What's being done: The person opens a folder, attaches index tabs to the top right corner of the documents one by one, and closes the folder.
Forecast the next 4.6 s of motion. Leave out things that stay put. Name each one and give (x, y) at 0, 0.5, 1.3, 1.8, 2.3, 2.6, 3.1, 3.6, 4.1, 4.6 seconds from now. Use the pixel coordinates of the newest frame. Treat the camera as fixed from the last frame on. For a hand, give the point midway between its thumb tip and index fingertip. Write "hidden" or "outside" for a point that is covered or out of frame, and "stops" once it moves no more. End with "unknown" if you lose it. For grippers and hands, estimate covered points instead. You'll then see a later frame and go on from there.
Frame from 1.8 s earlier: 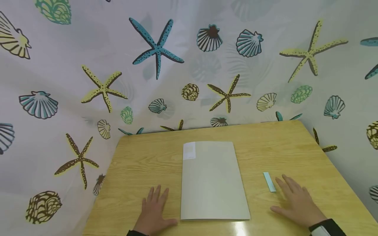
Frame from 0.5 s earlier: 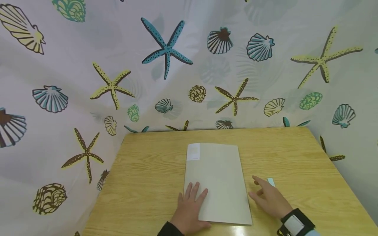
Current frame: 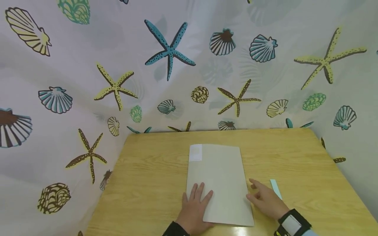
beige document folder: (219, 184) (221, 179) (228, 177) (223, 179) (214, 183) (211, 183) stops
left hand: (214, 203) (214, 197) (215, 196) (210, 194) (196, 193) (179, 191) (150, 186) (149, 189) (188, 191) (209, 185)
right hand: (246, 184) (249, 185) (236, 178) (238, 179) (239, 180) (240, 183) (242, 183) stops

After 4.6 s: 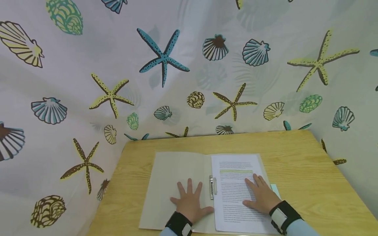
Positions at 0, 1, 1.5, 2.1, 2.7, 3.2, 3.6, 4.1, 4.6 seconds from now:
light blue index tab pad: (275, 190) (275, 190) (275, 190) (275, 190) (274, 189) (274, 186) (276, 180) (250, 180) (231, 190)
left hand: (208, 191) (208, 195) (206, 195) (210, 193) (216, 195) (218, 193) (218, 192) (223, 188) (229, 189)
right hand: (243, 188) (243, 189) (245, 185) (275, 183) (274, 189) (275, 190) (274, 179) (244, 177) (228, 186)

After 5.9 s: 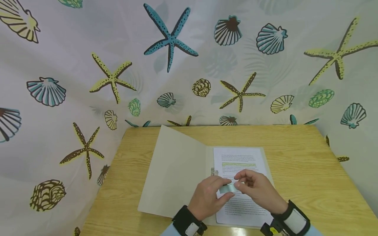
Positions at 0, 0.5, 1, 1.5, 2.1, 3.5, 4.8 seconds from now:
light blue index tab pad: (229, 187) (232, 185) (235, 178) (230, 181) (230, 182) (239, 176) (279, 177)
single light blue index tab: hidden hidden hidden hidden hidden (224, 179) (214, 179)
left hand: (231, 184) (230, 182) (225, 181) (227, 180) (226, 181) (222, 181) (213, 181)
right hand: (233, 178) (232, 180) (234, 176) (233, 179) (231, 180) (241, 174) (279, 173)

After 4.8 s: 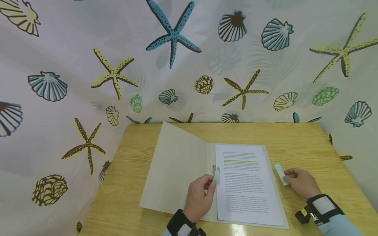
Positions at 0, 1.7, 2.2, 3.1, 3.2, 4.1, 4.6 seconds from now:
light blue index tab pad: (282, 174) (289, 187) stops
single light blue index tab: (217, 176) (216, 177) (225, 180) (230, 179) (230, 183) (235, 182) (241, 174)
left hand: (216, 178) (215, 179) (227, 179) (233, 180) (234, 180) (229, 180) (238, 169)
right hand: (281, 171) (288, 177) (242, 178) (234, 178) (234, 178) (242, 176) (240, 171)

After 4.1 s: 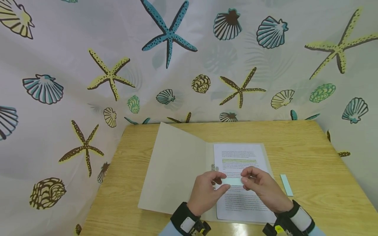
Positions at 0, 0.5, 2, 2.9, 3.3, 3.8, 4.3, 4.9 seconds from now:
single light blue index tab: (233, 181) (240, 172) hidden hidden hidden hidden hidden hidden
left hand: (227, 178) (236, 167) (249, 178) unknown
right hand: (240, 174) (238, 170) (252, 143) (250, 146) stops

